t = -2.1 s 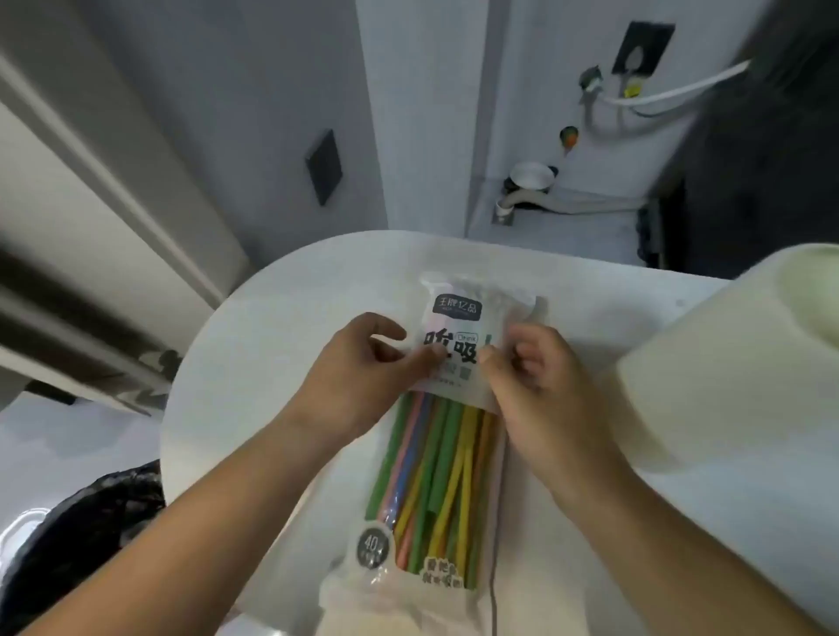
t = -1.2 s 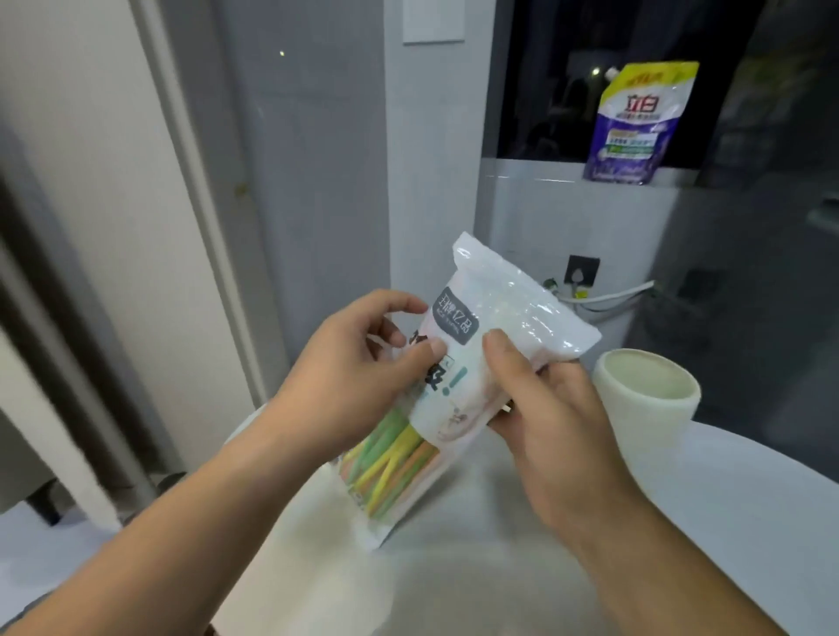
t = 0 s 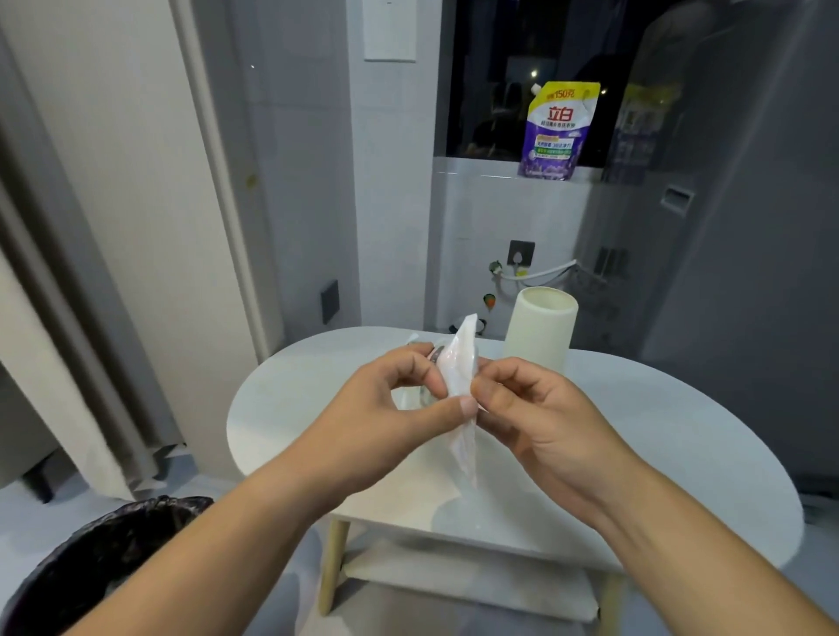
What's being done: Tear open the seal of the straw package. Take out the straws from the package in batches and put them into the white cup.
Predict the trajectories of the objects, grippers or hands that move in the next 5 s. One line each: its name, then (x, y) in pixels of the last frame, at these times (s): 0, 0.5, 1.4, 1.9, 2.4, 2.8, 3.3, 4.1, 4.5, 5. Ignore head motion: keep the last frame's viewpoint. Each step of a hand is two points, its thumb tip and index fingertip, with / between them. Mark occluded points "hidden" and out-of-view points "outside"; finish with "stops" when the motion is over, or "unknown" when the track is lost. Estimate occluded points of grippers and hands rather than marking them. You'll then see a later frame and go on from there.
plastic straw package: (456, 376) (453, 370) (444, 367) (442, 367) (451, 381) (458, 388) (423, 382) (401, 287) (361, 304) (332, 326)
bunch of green and pink straws: hidden hidden hidden hidden hidden hidden hidden hidden (503, 405) (496, 377)
left hand: (475, 406)/(446, 408) (475, 404)/(457, 412) (455, 393)/(453, 405) (445, 397)/(448, 413) (417, 374)/(416, 396) (443, 387)/(443, 398) (395, 351)/(460, 363) (488, 331)/(470, 314) (434, 315)/(422, 313) (405, 320)/(400, 314)
right hand: (465, 386)/(468, 391) (463, 382)/(453, 394) (454, 382)/(450, 390) (451, 382)/(452, 387) (488, 380)/(498, 386) (485, 359)/(460, 345) (525, 359)/(494, 367) (529, 376)/(482, 369) (507, 374)/(486, 386) (504, 374)/(500, 373)

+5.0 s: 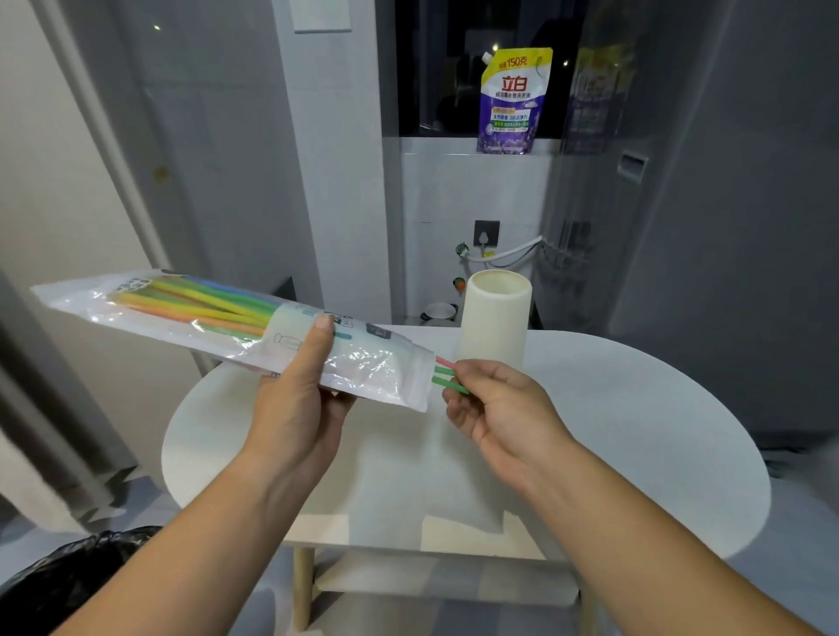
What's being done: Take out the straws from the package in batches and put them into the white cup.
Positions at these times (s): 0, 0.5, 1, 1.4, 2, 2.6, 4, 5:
plastic straw package: (249, 336) (254, 348) (258, 354) (247, 357) (253, 356) (279, 353) (270, 342) (252, 356)
bunch of green and pink straws: (444, 375) (447, 364) (444, 352) (446, 312) (622, 186) (529, 258) stops
bunch of green, yellow, pink and orange straws: hidden hidden hidden hidden hidden hidden (452, 391) (467, 336)
left hand: (334, 321)/(333, 314) (330, 323)/(330, 316) (328, 319)/(334, 313) (306, 314)/(317, 311) (315, 315)/(322, 316) (340, 324)/(345, 319) (343, 328)/(340, 324) (317, 320)/(322, 318)
right hand: (453, 370)/(448, 370) (466, 353)/(465, 356) (450, 327)/(452, 330) (499, 280)/(480, 301) (683, 139)/(656, 173) (537, 219)/(539, 253) (451, 365)/(438, 385) (509, 315)/(508, 320)

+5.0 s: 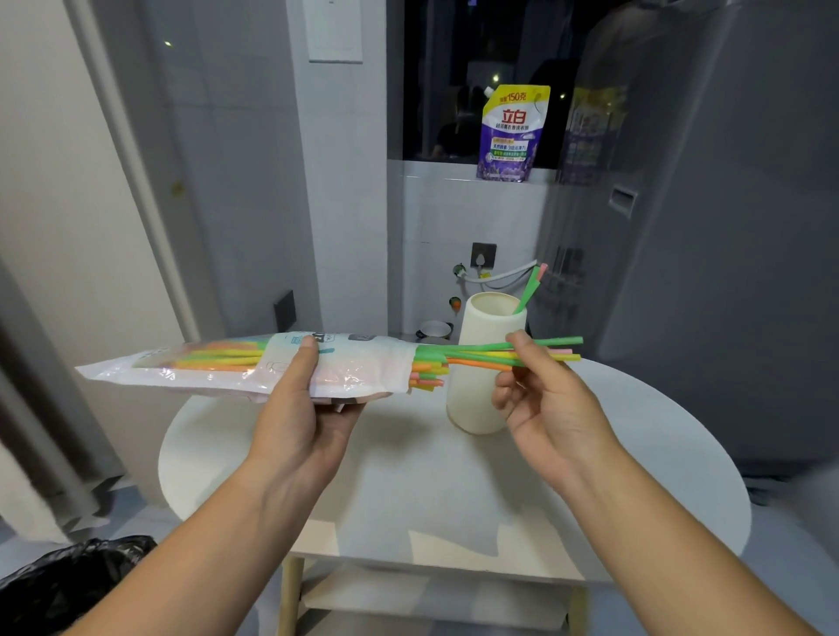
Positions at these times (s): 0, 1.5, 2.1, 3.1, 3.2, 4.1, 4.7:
plastic straw package: (260, 366) (280, 379) (299, 379) (284, 315) (278, 330) (310, 385) (293, 378)
bunch of green, yellow, pink and orange straws: (465, 354) (661, 214) (573, 245) (520, 293) stops
bunch of blue, green, yellow and pink straws: hidden hidden hidden (464, 411) (457, 412) (465, 380) (470, 373)
left hand: (324, 334)/(327, 332) (340, 348)/(343, 346) (353, 353)/(351, 347) (370, 331)/(357, 317) (358, 335)/(349, 324) (366, 356)/(366, 357) (358, 357)/(354, 352)
right hand: (506, 335)/(505, 340) (646, 186)/(655, 198) (552, 232)/(562, 238) (467, 369)/(448, 406) (455, 379)/(446, 407) (479, 335)/(479, 370) (530, 325)/(529, 361)

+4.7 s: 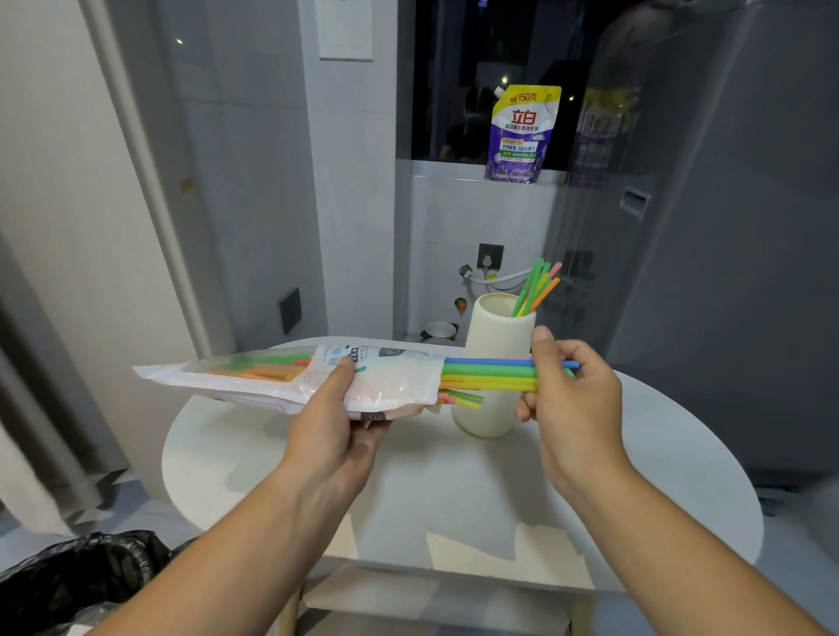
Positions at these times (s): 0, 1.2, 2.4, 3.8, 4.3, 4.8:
plastic straw package: (299, 376) (281, 378) (276, 377) (291, 370) (286, 366) (281, 371)
bunch of blue, green, yellow and pink straws: (478, 375) (495, 351) (675, 241) (490, 284) stops
bunch of pink, orange, yellow and green straws: hidden (464, 370) (448, 375) (468, 390) (455, 386) (470, 369)
left hand: (364, 356)/(360, 352) (339, 356)/(336, 359) (338, 355)/(335, 350) (350, 354)/(344, 348) stops
right hand: (541, 327)/(539, 364) (556, 316)/(549, 330) (758, 182)/(741, 204) (515, 290)/(528, 344) (467, 385)/(465, 392) (514, 335)/(497, 353)

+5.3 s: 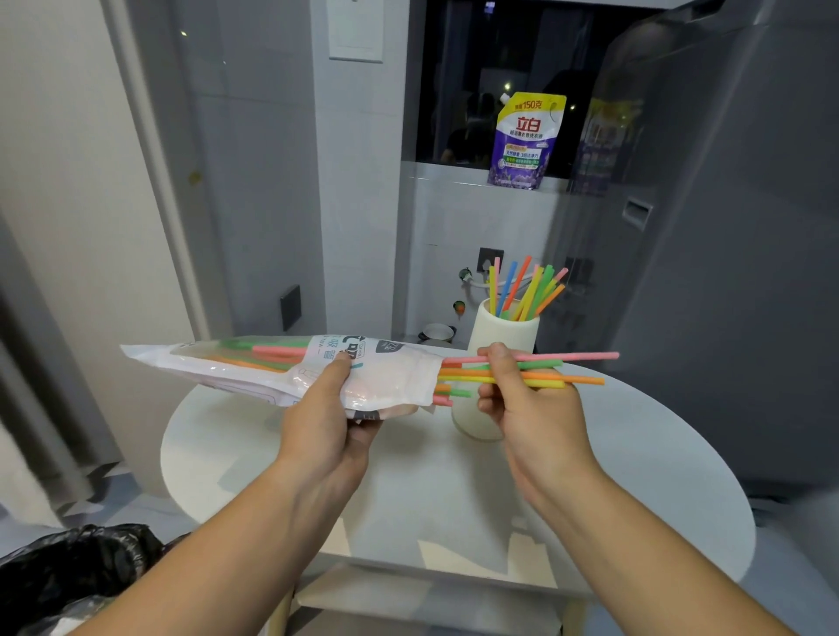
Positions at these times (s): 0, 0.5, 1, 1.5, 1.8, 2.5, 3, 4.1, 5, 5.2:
plastic straw package: (291, 371) (277, 373) (278, 373) (289, 374) (287, 373) (291, 369) (294, 364) (272, 361) (271, 363) (282, 363)
bunch of pink, orange, yellow and green straws: (478, 370) (550, 318) (663, 244) (639, 201) (585, 227) (516, 299) hidden hidden hidden hidden
bunch of green, orange and red straws: hidden hidden (433, 377) (439, 385) (439, 386) (442, 387) (453, 395) (448, 382) (454, 379) (466, 378)
left hand: (359, 355)/(354, 349) (343, 352)/(339, 350) (345, 356)/(341, 352) (351, 357)/(342, 353) (352, 357)/(343, 353) (354, 356)/(345, 350) (361, 350)/(356, 347) (344, 344)/(337, 338) (343, 344)/(339, 338) (351, 346)/(346, 340)
right hand: (495, 346)/(478, 357) (569, 284)/(548, 306) (690, 187)/(686, 219) (621, 164)/(626, 198) (570, 186)/(583, 205) (544, 232)/(556, 274) (461, 368)/(456, 396) (459, 378)/(457, 377) (448, 367)/(441, 387) (452, 356)/(454, 383)

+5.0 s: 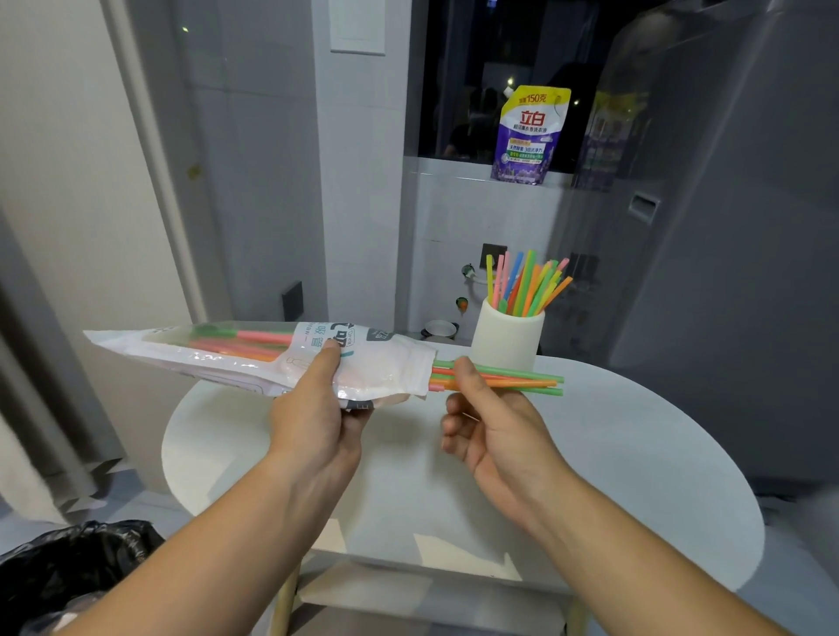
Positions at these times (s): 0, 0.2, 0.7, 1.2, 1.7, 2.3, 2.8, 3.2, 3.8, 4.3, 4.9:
plastic straw package: (273, 359) (283, 360) (299, 368) (272, 370) (289, 367) (288, 368) (292, 366) (294, 366) (295, 321) (288, 349) (280, 364)
bunch of green, orange and red straws: (459, 376) (470, 375) (493, 366) (569, 303) (682, 220) (682, 198) (572, 222) (520, 291) hidden hidden hidden
bunch of coral-pink and green straws: hidden hidden hidden hidden hidden hidden hidden hidden hidden (461, 398) (451, 376)
left hand: (345, 340)/(341, 334) (353, 342)/(349, 337) (367, 354)/(363, 347) (337, 348)/(333, 344) (355, 352)/(352, 348) (355, 352)/(353, 348) (358, 353)/(354, 348) (360, 352)/(357, 349) (373, 331)/(360, 321) (361, 342)/(351, 331) (352, 350)/(349, 346)
right hand: (453, 363)/(445, 384) (457, 352)/(458, 380) (482, 341)/(471, 352) (557, 274)/(540, 297) (657, 190)/(649, 224) (646, 171)/(642, 209) (545, 199)/(559, 224) (512, 240)/(536, 257) (489, 366)/(453, 416) (463, 375)/(458, 402) (474, 363)/(471, 374)

